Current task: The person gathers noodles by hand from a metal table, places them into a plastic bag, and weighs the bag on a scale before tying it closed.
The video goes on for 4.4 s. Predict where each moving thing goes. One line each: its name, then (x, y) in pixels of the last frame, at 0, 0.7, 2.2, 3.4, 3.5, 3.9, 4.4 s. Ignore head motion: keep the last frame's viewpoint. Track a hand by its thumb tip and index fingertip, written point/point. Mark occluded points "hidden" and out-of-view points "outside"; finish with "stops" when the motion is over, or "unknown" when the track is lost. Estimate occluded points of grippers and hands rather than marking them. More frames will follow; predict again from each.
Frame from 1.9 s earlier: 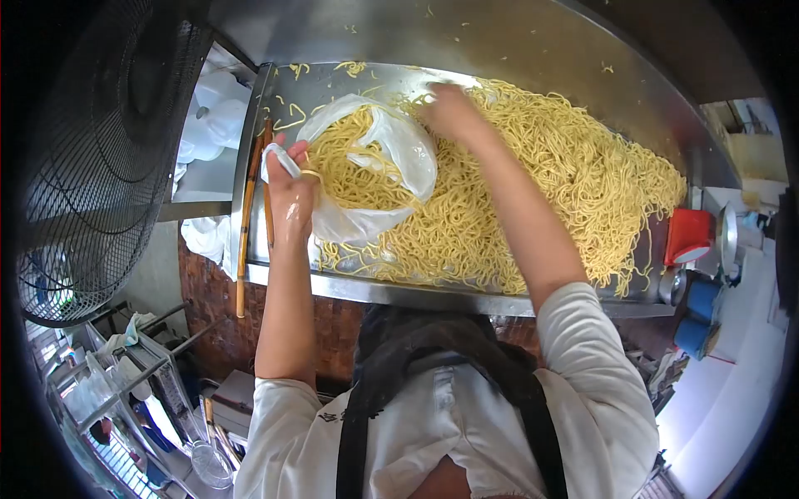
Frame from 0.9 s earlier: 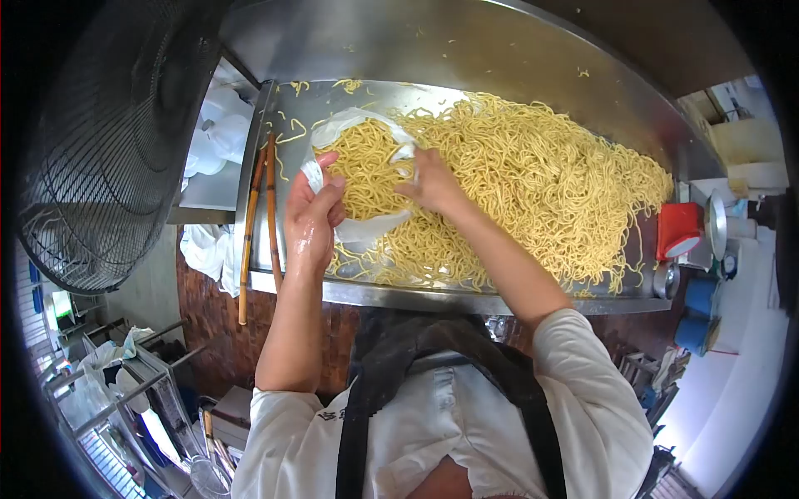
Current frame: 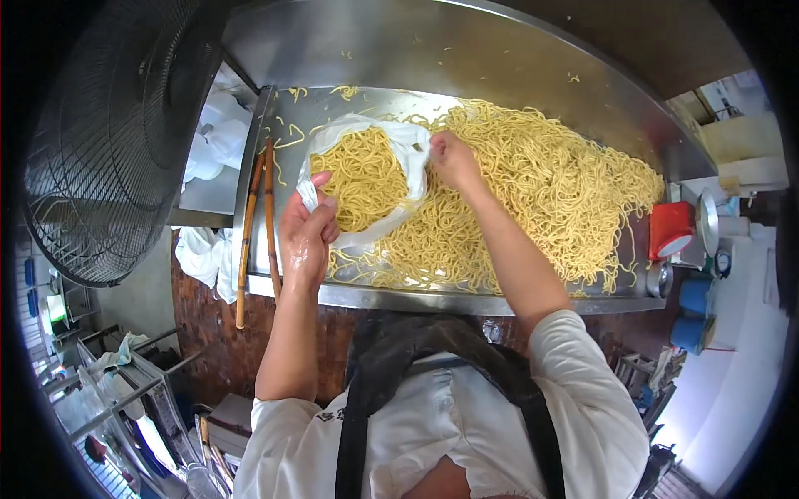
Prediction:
white plastic bag of noodles: (365, 178) (368, 180) (380, 157) (731, 214) (727, 213) (715, 211) (716, 214)
left hand: (333, 202)/(327, 176) (348, 204)/(344, 178) (264, 152)/(282, 150) unknown
right hand: (442, 146)/(441, 141) (424, 205)/(431, 188) (494, 97)/(482, 112) unknown

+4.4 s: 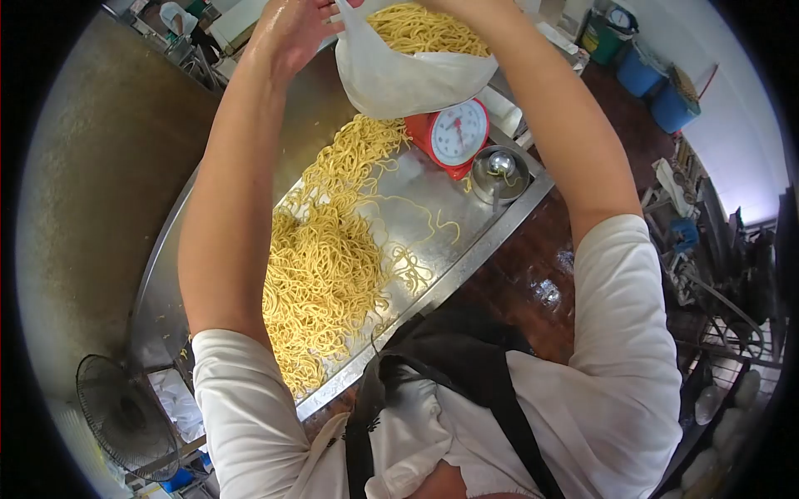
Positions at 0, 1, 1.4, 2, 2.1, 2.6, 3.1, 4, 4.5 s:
white plastic bag of noodles: (420, 44) (424, 48) (416, 55) (403, 69) stops
large handful of yellow noodles: hidden outside outside (161, 88) (183, 62) (116, 242) (229, 339) hidden hidden

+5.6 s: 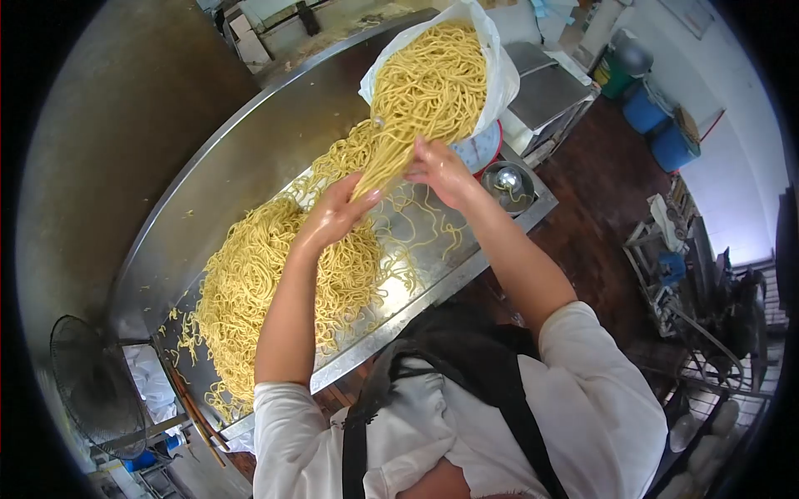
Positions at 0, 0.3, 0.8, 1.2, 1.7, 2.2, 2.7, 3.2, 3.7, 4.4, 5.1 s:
white plastic bag of noodles: (439, 77) (439, 77) (439, 77) (435, 66) (447, 41) (431, 49) (443, 54) (432, 55) (439, 52) (427, 62) (434, 58)
small bunch of yellow noodles: (385, 165) (300, 209) (227, 332) hidden hidden hidden hidden hidden hidden hidden hidden
left hand: (380, 194)/(376, 190) (254, 285)/(250, 289) (218, 330)/(213, 328) (353, 97)/(362, 102) outside outside (403, 12)/(402, 11) (394, 9)/outside (391, 11)/outside (389, 27)/(389, 11) (386, 27)/(383, 12)
right hand: (415, 141)/(406, 145) (431, 77)/(418, 71) (430, 71)/(424, 65) (418, 100)/(426, 94) (411, 17)/(406, 24) (441, 44)/(468, 57) (413, 126)/(414, 127) (426, 29)/(435, 27) (450, 115)/(457, 120) (421, 24)/(440, 25) (447, 29)/(451, 27)

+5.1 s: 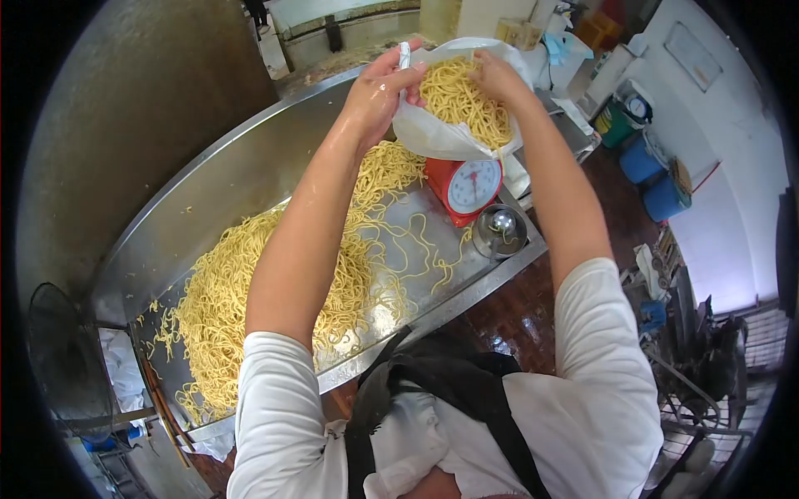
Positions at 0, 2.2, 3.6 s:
white plastic bag of noodles: (459, 102) (380, 245) (356, 312)
left hand: (424, 67)/(421, 49) (424, 87)/(413, 90) (357, 257)/(351, 265)
right hand: (471, 72)/(475, 70) (389, 144)/(369, 148) (362, 343)/(371, 336)

